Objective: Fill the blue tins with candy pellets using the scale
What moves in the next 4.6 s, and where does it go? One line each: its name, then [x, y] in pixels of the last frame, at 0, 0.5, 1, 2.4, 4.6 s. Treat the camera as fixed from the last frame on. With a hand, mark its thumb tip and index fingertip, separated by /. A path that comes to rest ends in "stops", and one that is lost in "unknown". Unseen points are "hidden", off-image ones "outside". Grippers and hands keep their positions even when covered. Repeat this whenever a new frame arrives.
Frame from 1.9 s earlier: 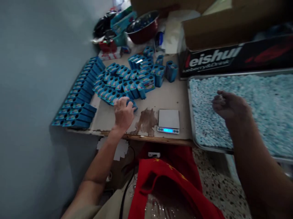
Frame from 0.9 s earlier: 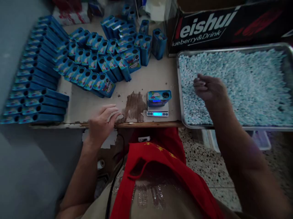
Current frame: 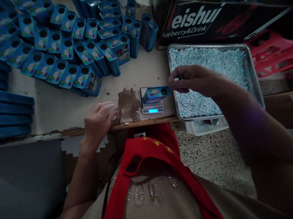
blue candy tin: [156, 94] [156, 94] [156, 94] [169, 75] outside
left hand: [115, 110]/[116, 106] [121, 111]/[122, 103] [120, 111]/[121, 103] [159, 80]/[170, 76] [12, 88]/[2, 90]
right hand: [165, 88]/[173, 81] [158, 96]/[162, 92] [191, 72]/[199, 67] [179, 66]/[173, 75] [181, 78]/[178, 76]

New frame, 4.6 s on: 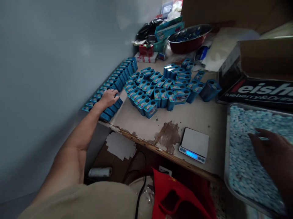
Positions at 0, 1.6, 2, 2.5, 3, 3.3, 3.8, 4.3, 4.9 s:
blue candy tin: [116, 100] hidden hidden hidden hidden [125, 98] stops
blue candy tin: [144, 105] [144, 105] [144, 105] [151, 111] [152, 115] [155, 119] stops
blue candy tin: [157, 97] [157, 97] [157, 97] [161, 108] [165, 110] [171, 111] stops
bunch of blue candy tins: [142, 90] [142, 90] [141, 89] [146, 93] [148, 96] [149, 97] [151, 94] stops
left hand: [122, 96]/[119, 96] [130, 69]/[127, 74] [137, 74]/[134, 75] [147, 81]/[146, 79] [153, 82]/[149, 81] [153, 85]/[152, 83] [151, 83]/[144, 76] [158, 112]/[159, 101] [171, 139]/[178, 139]
right hand: [249, 135]/[245, 131] [250, 135]/[245, 126] [250, 135]/[247, 134] [248, 133]/[245, 130] [243, 133]/[240, 129] [249, 132]/[249, 128] [235, 146]/[242, 140] [245, 153]/[247, 151] [253, 143]/[252, 147]

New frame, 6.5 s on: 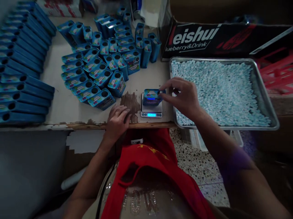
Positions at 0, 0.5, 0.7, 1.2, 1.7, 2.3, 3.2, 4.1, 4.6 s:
blue candy tin: [153, 97] [153, 97] [153, 97] [158, 96] [156, 97] [93, 70] [34, 78] [37, 73] [37, 73]
blue candy tin: [102, 99] [102, 99] [102, 99] [102, 99] [102, 99] [102, 99] [118, 100] [156, 96] [156, 96]
left hand: [129, 114]/[131, 111] [130, 112]/[129, 109] [137, 105]/[129, 93] [156, 108]/[158, 83] [151, 105]/[152, 85] [102, 74]/[97, 57] [39, 70]/[39, 74] [62, 96]/[49, 83] [101, 102]/[100, 91]
right hand: [161, 93]/[160, 91] [184, 100]/[183, 96] [183, 95]/[182, 93] [178, 97]/[176, 94] [178, 92]/[177, 92] [171, 89]/[170, 93] [124, 102]/[126, 104] [181, 108]/[179, 100] [200, 89]/[198, 92]

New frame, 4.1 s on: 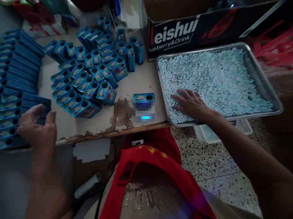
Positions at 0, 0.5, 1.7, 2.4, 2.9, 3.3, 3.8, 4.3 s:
blue candy tin: [144, 100] [144, 100] [144, 100] [144, 100] [144, 100] [148, 100] [141, 102] [52, 76]
left hand: [56, 115]/[42, 106] [91, 117]/[86, 108] [123, 114]/[114, 101] [116, 118]/[108, 106] [141, 111]/[142, 91] [147, 108]/[150, 95] [147, 105]/[144, 94] [64, 84]/[41, 66]
right hand: [175, 106]/[172, 98] [189, 85]/[188, 88] [170, 84]/[170, 84] [147, 89]/[152, 84] [162, 82]/[165, 82] [151, 81]/[155, 81] [144, 95]/[138, 99] [117, 96]/[112, 93]

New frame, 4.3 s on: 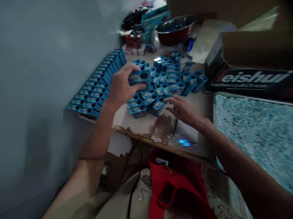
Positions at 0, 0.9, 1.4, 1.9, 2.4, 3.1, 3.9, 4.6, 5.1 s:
blue candy tin: [140, 79] [126, 83] [120, 84] stops
blue candy tin: [159, 106] [192, 123] [192, 122] [192, 122] [244, 119] [250, 125] [196, 121] [193, 125] [193, 125]
right hand: [168, 107]/[164, 103] [198, 129]/[197, 125] [223, 144]/[219, 130] [256, 125]/[253, 134] outside outside [263, 128]/[271, 131] [240, 127]/[243, 127] [239, 122]/[242, 127]

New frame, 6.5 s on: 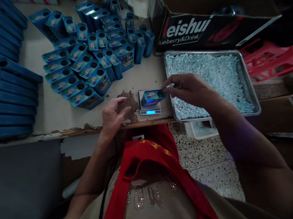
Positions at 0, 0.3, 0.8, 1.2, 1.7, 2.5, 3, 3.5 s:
left hand: [130, 107]/[127, 99] [127, 108]/[124, 99] [127, 108]/[124, 99] [127, 106]/[123, 100] [118, 103]/[117, 99] [118, 103]/[118, 100] [120, 103]/[121, 101] [148, 99]/[142, 88]
right hand: [162, 92]/[161, 91] [159, 95]/[159, 94] [157, 81]/[155, 86] [165, 83]/[161, 86] [180, 102]/[175, 94] [173, 95]/[175, 93] [160, 94]/[162, 90] [177, 74]/[180, 73]

